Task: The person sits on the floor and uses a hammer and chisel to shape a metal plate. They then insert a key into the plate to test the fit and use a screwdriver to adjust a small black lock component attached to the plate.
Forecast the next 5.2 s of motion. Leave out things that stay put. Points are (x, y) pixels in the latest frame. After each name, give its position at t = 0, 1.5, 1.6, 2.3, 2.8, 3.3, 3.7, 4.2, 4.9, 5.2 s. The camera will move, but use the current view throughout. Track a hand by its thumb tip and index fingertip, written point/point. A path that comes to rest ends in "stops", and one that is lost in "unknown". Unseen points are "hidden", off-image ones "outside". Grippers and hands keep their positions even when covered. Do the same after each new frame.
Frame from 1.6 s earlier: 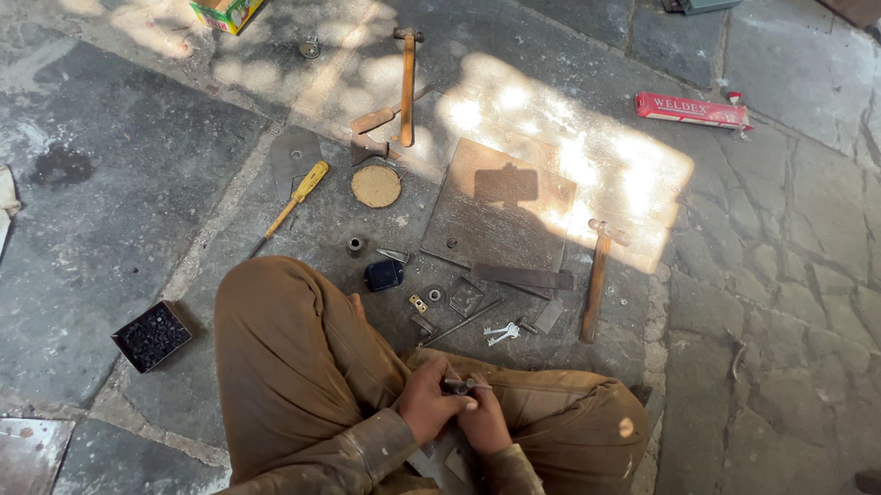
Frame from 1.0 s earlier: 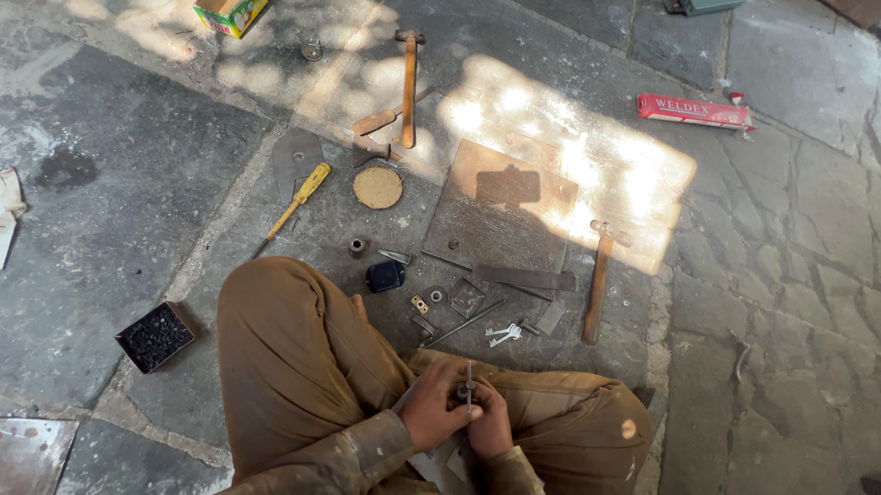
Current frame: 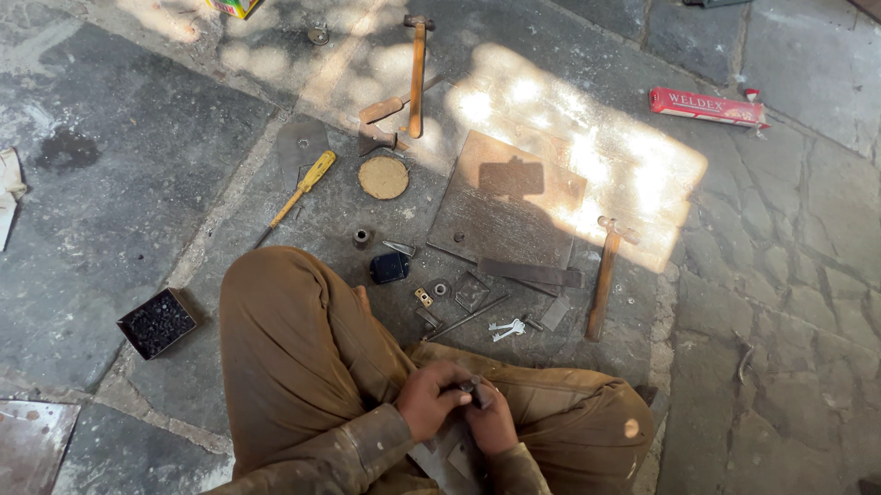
T-handle tap wrench: (472, 389) (470, 389) (472, 400) (510, 338) (438, 359) (391, 348) (391, 351) (386, 343) (377, 354) (380, 357)
rectangular metal plate with keyhole: (452, 462) (452, 462) (452, 462) (475, 404) (322, 350) (304, 359) (304, 366) (320, 347) (348, 310) (338, 305)
left hand: (468, 397)/(467, 377) (454, 385)/(472, 366) (461, 383)/(481, 368) (402, 393)/(379, 353) (334, 312)/(344, 288) (325, 315)/(330, 297) (327, 318)/(338, 293) (329, 321)/(337, 286) (329, 325)/(337, 298) (324, 323)/(332, 293)
right hand: (464, 399)/(458, 388) (454, 425)/(465, 373) (471, 423)/(475, 369) (493, 353)/(495, 324) (437, 380)/(437, 334) (377, 355)/(372, 323) (376, 355)/(374, 325) (384, 348)/(369, 322) (373, 350)/(359, 326) (400, 354)/(381, 329)

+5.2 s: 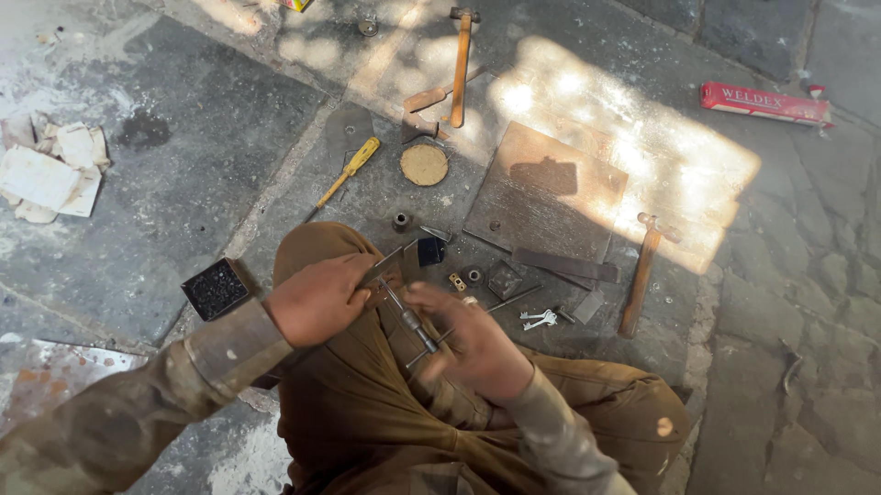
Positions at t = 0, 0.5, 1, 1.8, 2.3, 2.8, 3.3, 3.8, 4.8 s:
T-handle tap wrench: (417, 327) (411, 315) (390, 307) (393, 305) (391, 303) (415, 342) (411, 333) (397, 308) (488, 373)
rectangular metal plate with keyhole: (377, 272) (385, 273) (385, 273) (387, 282) (390, 281) (389, 282) (394, 285) (393, 283) (459, 318)
left hand: (367, 292)/(376, 265) (361, 297)/(375, 275) (368, 300)/(373, 274) (367, 303)/(373, 280) (364, 305)/(372, 281) (365, 307)/(370, 284) (367, 313)/(378, 285) (366, 313)/(377, 284) (438, 389)/(450, 309)
right hand: (436, 326)/(419, 301) (415, 315)/(400, 297) (398, 341)/(386, 321) (404, 319)/(389, 307) (405, 361)/(392, 335) (429, 335)/(410, 320) (424, 324)/(404, 311) (411, 326)/(394, 312) (510, 375)/(487, 366)

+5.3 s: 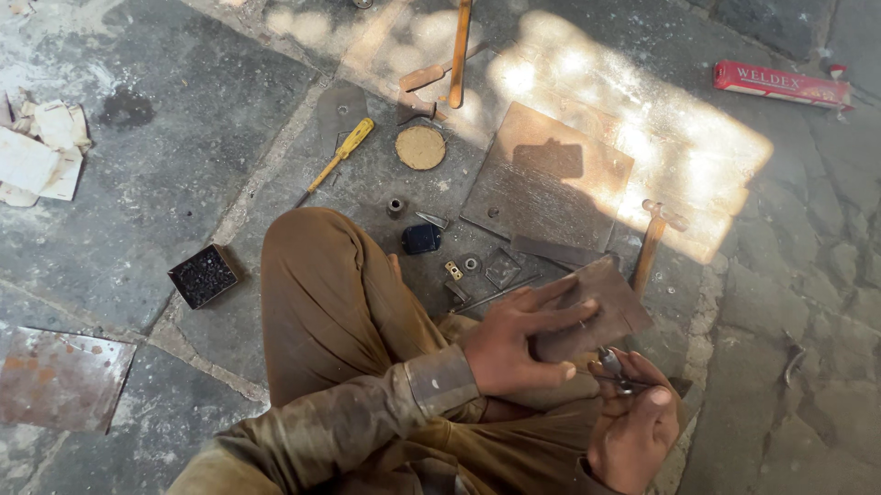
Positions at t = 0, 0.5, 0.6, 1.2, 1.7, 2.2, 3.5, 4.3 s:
T-handle tap wrench: (615, 371) (627, 370) (629, 370) (629, 372) hidden hidden hidden (632, 381)
rectangular metal plate with keyhole: (578, 319) (580, 369) (600, 315) (609, 309) (584, 352) (588, 340) (594, 335) (607, 316)
left hand: (571, 381)/(591, 311) (562, 433)/(628, 402) (585, 370)/(626, 311) (587, 367)/(632, 314) (562, 394)/(627, 372) (560, 389)/(622, 359) (568, 378)/(640, 351) (574, 365)/(638, 321)
right hand: (664, 397)/(633, 367) (669, 424)/(616, 377) (663, 401)/(637, 357) (627, 398)/(631, 368) (650, 376)/(623, 350) (637, 373)/(605, 351) (652, 379)/(616, 360) (636, 394)/(659, 369)

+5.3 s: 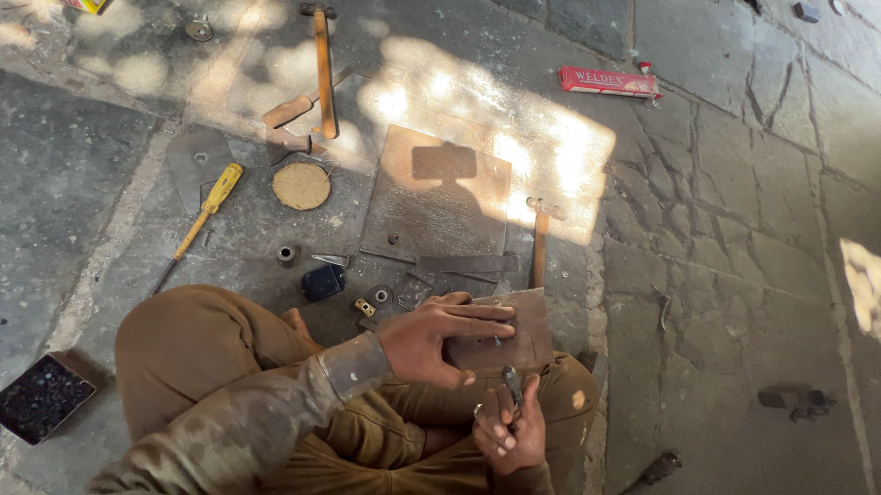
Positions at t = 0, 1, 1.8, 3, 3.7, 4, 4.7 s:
T-handle tap wrench: (512, 385) (516, 378) (522, 377) (447, 389) (450, 387) (457, 387) (463, 383)
rectangular metal plate with keyhole: (482, 334) (482, 330) (452, 342) (366, 412) stops
left hand: (461, 381)/(507, 331) (463, 375)/(510, 324) (464, 359)/(495, 316) (456, 396)/(450, 379) (456, 408)/(457, 385) (460, 408)/(456, 374) (473, 403)/(453, 374)
right hand: (527, 383)/(498, 367) (546, 387)/(512, 384) (519, 394)/(521, 357) (430, 401)/(449, 372) (440, 390)/(450, 374) (445, 388)/(449, 379) (454, 392)/(459, 384)

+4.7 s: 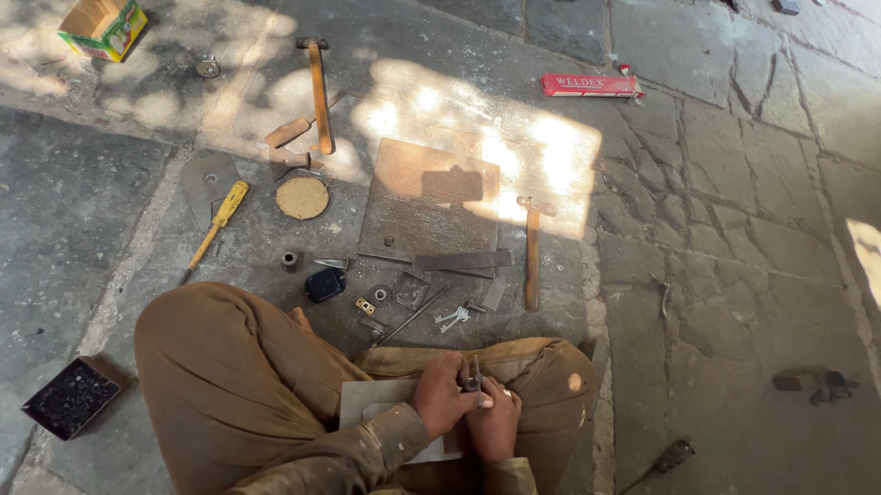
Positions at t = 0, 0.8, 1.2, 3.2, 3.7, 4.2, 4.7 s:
T-handle tap wrench: (474, 385) (466, 388) (481, 390) (238, 290) stops
rectangular metal plate with keyhole: (392, 417) (392, 417) (392, 417) (446, 266) (432, 264) (387, 231) (370, 214)
left hand: (486, 405)/(465, 378) (480, 410)/(466, 383) (481, 404)/(471, 379) (164, 91)/(165, 73) unknown
right hand: (469, 397)/(474, 389) (462, 407)/(470, 400) (467, 403)/(465, 392) (478, 293)/(478, 293) (465, 304)/(476, 285) (431, 279)/(433, 269) (406, 314)/(399, 310)

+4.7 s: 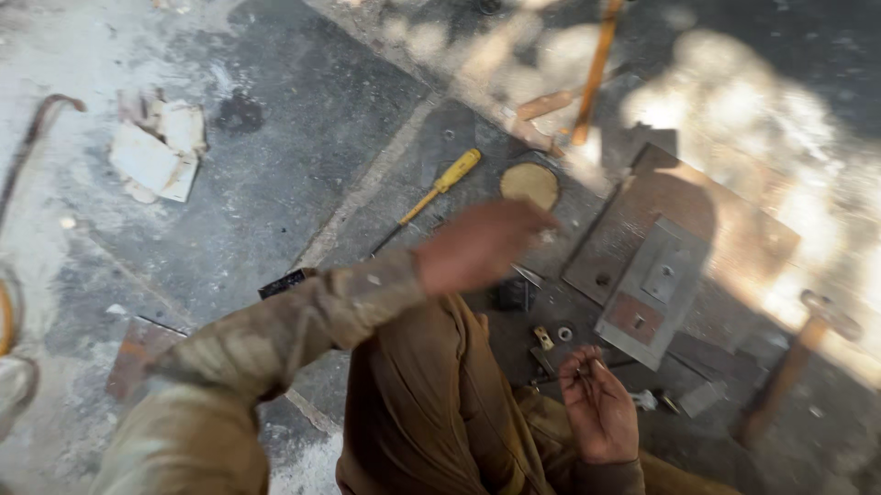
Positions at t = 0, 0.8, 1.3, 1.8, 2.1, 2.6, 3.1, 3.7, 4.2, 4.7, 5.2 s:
rectangular metal plate with keyhole: (652, 293) (638, 372) outside outside outside outside stops
small black lock body: (512, 294) (505, 279) outside outside outside outside outside outside outside stops
left hand: (534, 251)/(558, 231) (490, 287)/(488, 261) outside outside outside outside outside outside outside outside outside
right hand: (602, 362)/(596, 354) (626, 396)/(613, 397) outside outside outside outside outside outside stops

